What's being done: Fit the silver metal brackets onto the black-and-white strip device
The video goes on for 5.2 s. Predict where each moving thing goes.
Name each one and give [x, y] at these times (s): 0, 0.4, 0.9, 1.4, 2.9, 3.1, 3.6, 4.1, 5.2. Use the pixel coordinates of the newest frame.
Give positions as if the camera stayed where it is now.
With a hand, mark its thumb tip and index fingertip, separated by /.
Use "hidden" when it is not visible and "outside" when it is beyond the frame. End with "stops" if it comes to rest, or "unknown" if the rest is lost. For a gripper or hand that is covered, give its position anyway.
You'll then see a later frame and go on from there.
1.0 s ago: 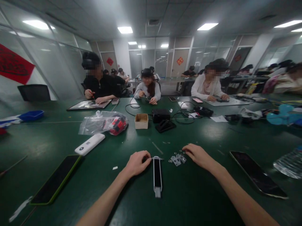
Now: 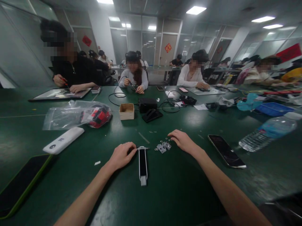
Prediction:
small silver nut: [168, 137] [168, 137] [172, 139] [171, 142] [147, 149] [147, 149] [147, 149] [147, 149] [144, 150]
right hand: [172, 139]/[167, 138] [174, 139]/[169, 138] [175, 138]/[171, 139] [172, 141]/[172, 142] [150, 150]/[147, 148] [149, 150]/[147, 148] [150, 150]/[147, 149] [149, 150]/[147, 149] [147, 151]/[145, 150]

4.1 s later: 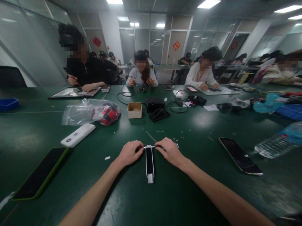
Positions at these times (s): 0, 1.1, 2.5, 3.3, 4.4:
right hand: [157, 148]/[155, 147] [155, 148]/[153, 148] [155, 148]/[152, 147] [155, 149]/[152, 148] [184, 140]/[174, 137]

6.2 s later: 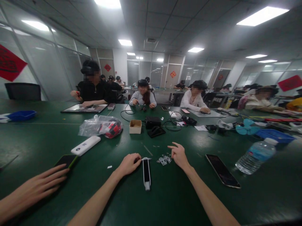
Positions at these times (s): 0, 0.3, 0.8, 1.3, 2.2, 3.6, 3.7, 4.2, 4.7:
right hand: [175, 154]/[173, 158] [181, 152]/[178, 155] [174, 154]/[172, 158] [178, 153]/[176, 156] [172, 155]/[172, 157] [182, 149]/[187, 149] [182, 149]/[187, 149] [183, 147]/[181, 144] [176, 148]/[174, 147]

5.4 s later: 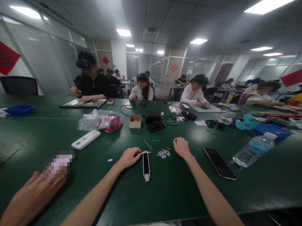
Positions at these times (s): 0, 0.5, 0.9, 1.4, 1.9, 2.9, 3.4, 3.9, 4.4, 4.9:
small silver washer: hidden hidden [144, 152] [153, 148] [151, 152] [151, 152] [151, 152] hidden hidden hidden
right hand: [174, 141]/[174, 143] [150, 149]/[149, 151] [145, 152]/[145, 152] [153, 150]/[153, 150] [152, 152]/[151, 153] [152, 153]/[151, 153] [152, 152]/[151, 153] [151, 153]/[150, 154] stops

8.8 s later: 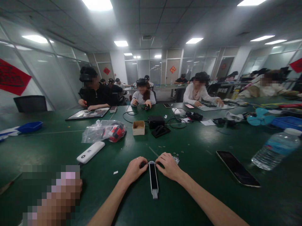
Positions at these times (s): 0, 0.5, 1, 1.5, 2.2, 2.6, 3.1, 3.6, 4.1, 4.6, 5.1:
small silver nut: hidden hidden hidden hidden hidden [175, 153] [169, 153] [161, 158] [152, 163] [152, 162] [159, 162]
left hand: [147, 165]/[148, 165] [147, 165]/[149, 164] [148, 165]/[149, 165] [147, 165]/[148, 164] [146, 164]/[148, 163] [145, 164]/[148, 162] [143, 159]/[144, 156] [143, 160]/[145, 158] [152, 167]/[152, 165] [150, 165]/[150, 164] [144, 166]/[145, 165]
right hand: [157, 164]/[156, 163] [157, 164]/[155, 162] [157, 164]/[156, 162] [158, 164]/[158, 160] [182, 151]/[180, 150] [176, 152]/[174, 153] [171, 151]/[168, 154] [163, 158]/[160, 159] [156, 165]/[154, 164] [155, 164]/[154, 163] [160, 164]/[160, 164]

